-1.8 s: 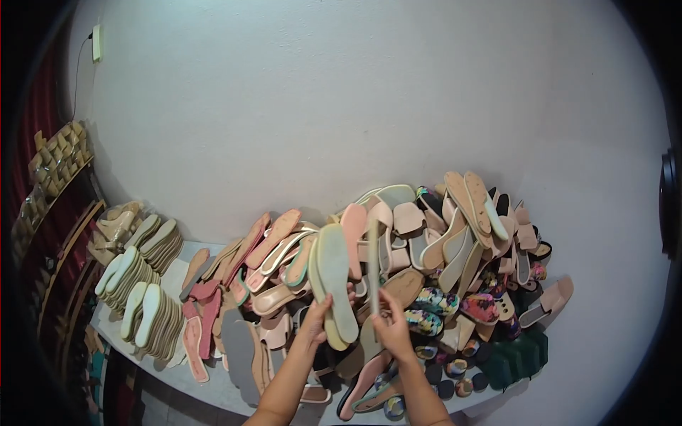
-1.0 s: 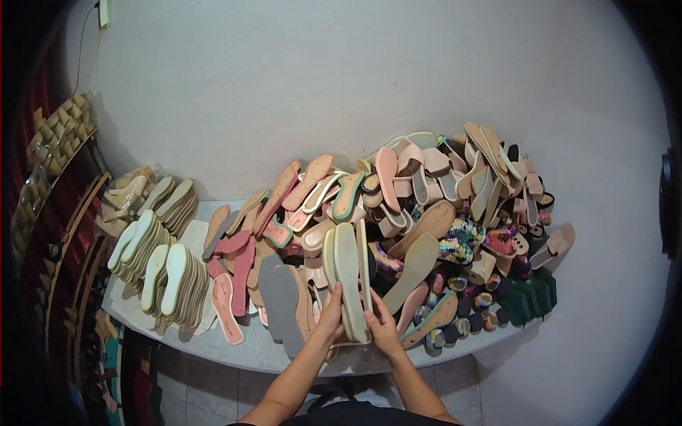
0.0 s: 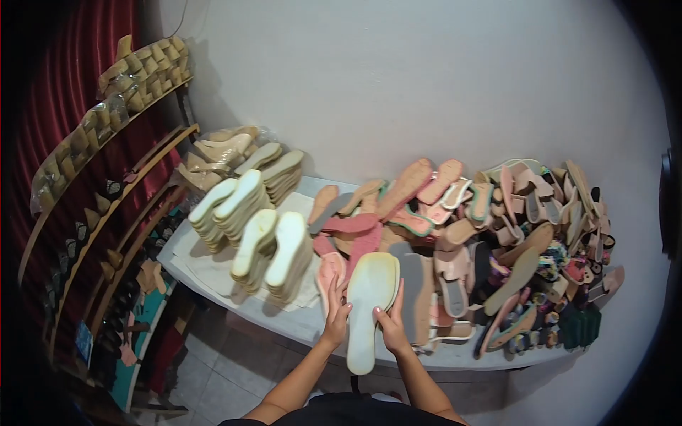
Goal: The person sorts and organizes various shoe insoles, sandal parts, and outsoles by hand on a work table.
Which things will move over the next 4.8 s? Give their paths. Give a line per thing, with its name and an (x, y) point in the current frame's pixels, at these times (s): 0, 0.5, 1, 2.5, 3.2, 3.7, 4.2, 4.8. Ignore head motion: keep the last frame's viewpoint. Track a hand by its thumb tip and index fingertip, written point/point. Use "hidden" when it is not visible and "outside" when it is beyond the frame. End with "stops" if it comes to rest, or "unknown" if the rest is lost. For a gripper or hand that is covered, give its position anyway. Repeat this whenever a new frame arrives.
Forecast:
bunch of white insoles: (369, 309) (243, 277) (252, 227) (250, 233) stops
left hand: (350, 305)/(342, 278) (225, 273)/(227, 259) (226, 239)/(232, 235) (233, 249)/(236, 241) (384, 336)/(391, 321) (517, 352)/(519, 341) (568, 293)/(566, 289) (577, 239)/(574, 237)
right hand: (375, 309)/(398, 281) (233, 280)/(264, 263) (242, 244)/(256, 236) (241, 245)/(258, 243) (390, 331)/(394, 318) (510, 348)/(511, 339) (562, 298)/(560, 291) (586, 204)/(589, 190)

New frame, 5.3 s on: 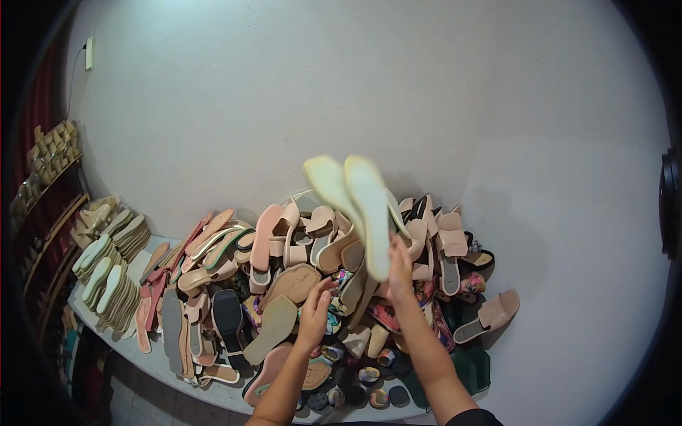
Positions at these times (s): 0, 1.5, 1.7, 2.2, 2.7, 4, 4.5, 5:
bunch of white insoles with tan backs: (357, 208) (311, 303) (311, 304) (311, 302) (307, 301) (291, 296) (289, 296) (323, 283)
bunch of beige insoles with pink backs: (360, 285) (370, 275) (371, 273) (385, 290) (371, 267) (368, 241) (387, 272) (345, 306)
tan printed insole: hidden hidden hidden hidden hidden (354, 237) (346, 247) (334, 266)
left hand: (326, 293)/(329, 278) (309, 316)/(309, 306) (308, 316)/(308, 306) (313, 317)/(309, 306) (311, 318)/(305, 305) (292, 308)/(293, 301) (289, 311)/(290, 304) (334, 313)/(320, 288)
right hand: (390, 248)/(388, 233) (356, 303)/(376, 291) (362, 301)/(371, 290) (387, 314)/(384, 299) (362, 283)/(377, 278) (339, 251)/(385, 245) (376, 299)/(385, 283) (337, 346)/(353, 311)

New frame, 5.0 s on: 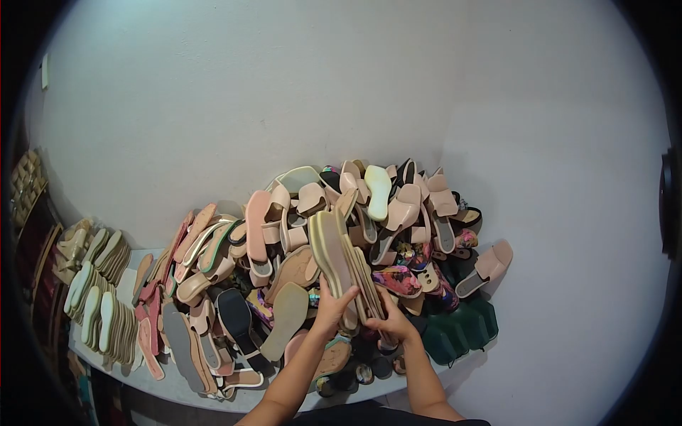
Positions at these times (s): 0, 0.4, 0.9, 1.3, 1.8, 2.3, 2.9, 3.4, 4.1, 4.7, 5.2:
bunch of white insoles with tan backs: (335, 261) (363, 275) (370, 284) (322, 312) (202, 369) (131, 377) (82, 322) (61, 276) (64, 280) (66, 283) (71, 284)
bunch of beige insoles with pink backs: (364, 279) (389, 280) (395, 284) (345, 309) (211, 370) (136, 373) (84, 311) (99, 246) (109, 246) stops
left hand: (356, 288)/(332, 267) (385, 305)/(361, 279) (398, 313)/(363, 286) (356, 339)/(321, 315) (227, 396)/(202, 375) (144, 391)/(123, 378) (86, 327)/(82, 324) (59, 280)/(60, 277) (60, 286)/(60, 278) (61, 288)/(62, 281) (63, 290)/(68, 285)
right hand: (366, 320)/(370, 283) (388, 298)/(384, 292) (399, 304)/(389, 297) (353, 317)/(348, 296) (226, 383)/(225, 362) (147, 379)/(145, 375) (93, 321)/(94, 309) (101, 250)/(104, 251) (110, 250)/(115, 250) (105, 254)/(112, 253) (93, 258)/(98, 257)

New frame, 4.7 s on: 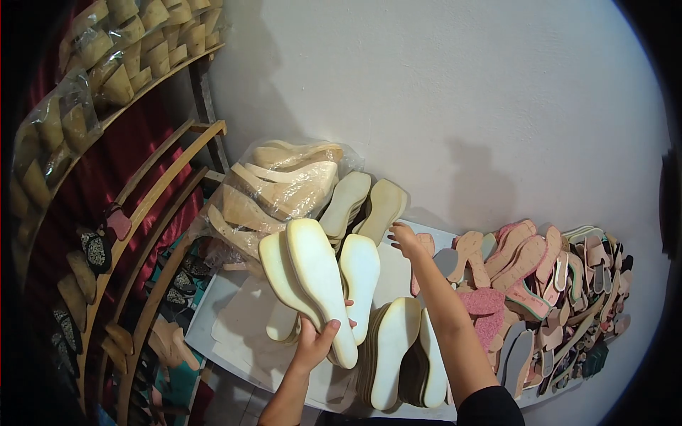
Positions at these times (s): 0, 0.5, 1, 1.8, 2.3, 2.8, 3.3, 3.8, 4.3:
bunch of white insoles with tan backs: (312, 285) (367, 306) (473, 347) (475, 357) (446, 352) (441, 352) (438, 352) stops
left hand: (336, 319)/(321, 291) (384, 338)/(378, 315) (469, 363)/(466, 354) (459, 383)/(454, 363) (434, 369)/(418, 356) (429, 361)/(414, 349) (428, 356)/(417, 344) (460, 282)/(440, 256) (384, 194)/(374, 202)
right hand: (387, 227)/(390, 224) (414, 247)/(408, 242) (481, 363)/(477, 335) (473, 375)/(489, 347) (440, 369)/(464, 342) (464, 351)/(469, 333) (458, 343)/(454, 329) (480, 285)/(472, 270) (412, 209)/(411, 214)

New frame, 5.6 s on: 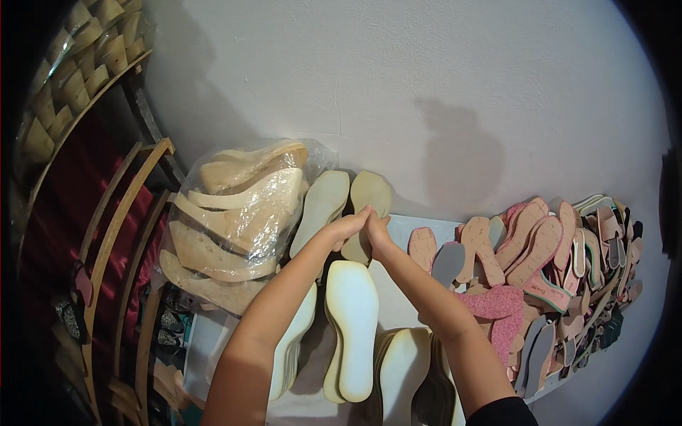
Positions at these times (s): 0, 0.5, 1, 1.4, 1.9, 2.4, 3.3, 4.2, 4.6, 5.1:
gray insole: (448, 264) (448, 264) (448, 264) (445, 278) (456, 266) (448, 275) stops
white insole with tan back: (472, 247) (472, 247) (472, 247) (472, 248) (481, 246) (507, 302) (470, 376) stops
white insole: (496, 231) (496, 231) (496, 231) (496, 231) (496, 231) (496, 231) (496, 231) (496, 231) (503, 224) (513, 213)
left hand: (373, 206)/(363, 215) (360, 215)/(356, 224) (450, 230)/(431, 227) (486, 266)/(468, 264) (502, 267)/(481, 264) (526, 338)/(523, 331) (463, 410)/(456, 392) (544, 297)/(531, 283) (516, 257)/(501, 249) (515, 244)/(499, 232)
right hand: (371, 206)/(386, 217) (372, 208)/(383, 215) (480, 273)/(470, 266) (475, 273)/(473, 275) (495, 263)/(492, 266) (541, 339)/(534, 319) (488, 414)/(499, 393) (534, 301)/(530, 293) (496, 224)/(495, 218) (517, 204)/(516, 193)

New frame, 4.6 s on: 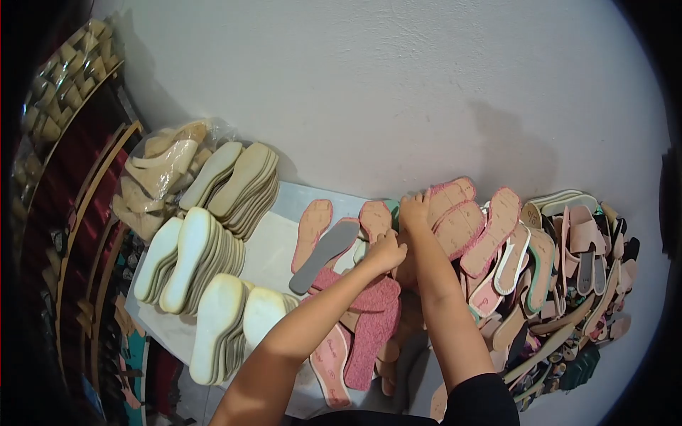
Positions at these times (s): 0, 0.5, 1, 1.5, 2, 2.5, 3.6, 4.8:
gray insole: (324, 255) (324, 255) (324, 255) (324, 255) (324, 255) (324, 255) (331, 234) hidden
white insole: (405, 205) (403, 189) (406, 203) (265, 305) (141, 263) (156, 250) (156, 256) (156, 256)
pale gray-green insole: hidden hidden (391, 224) (391, 224) (391, 224) (391, 224) (385, 223) (237, 297)
left hand: (403, 244)/(391, 232) (396, 226)/(382, 210) (382, 252)/(365, 221) (232, 347)/(246, 324) (138, 289)/(126, 278) (151, 274)/(138, 265) (348, 258)/(348, 245) (232, 328)/(216, 298)
right hand: (405, 205)/(408, 198) (409, 179)/(410, 165) (450, 183)/(449, 171) (276, 345)/(297, 315) (152, 304)/(154, 286) (185, 316)/(186, 302) (389, 225)/(394, 215) (264, 271)/(274, 250)

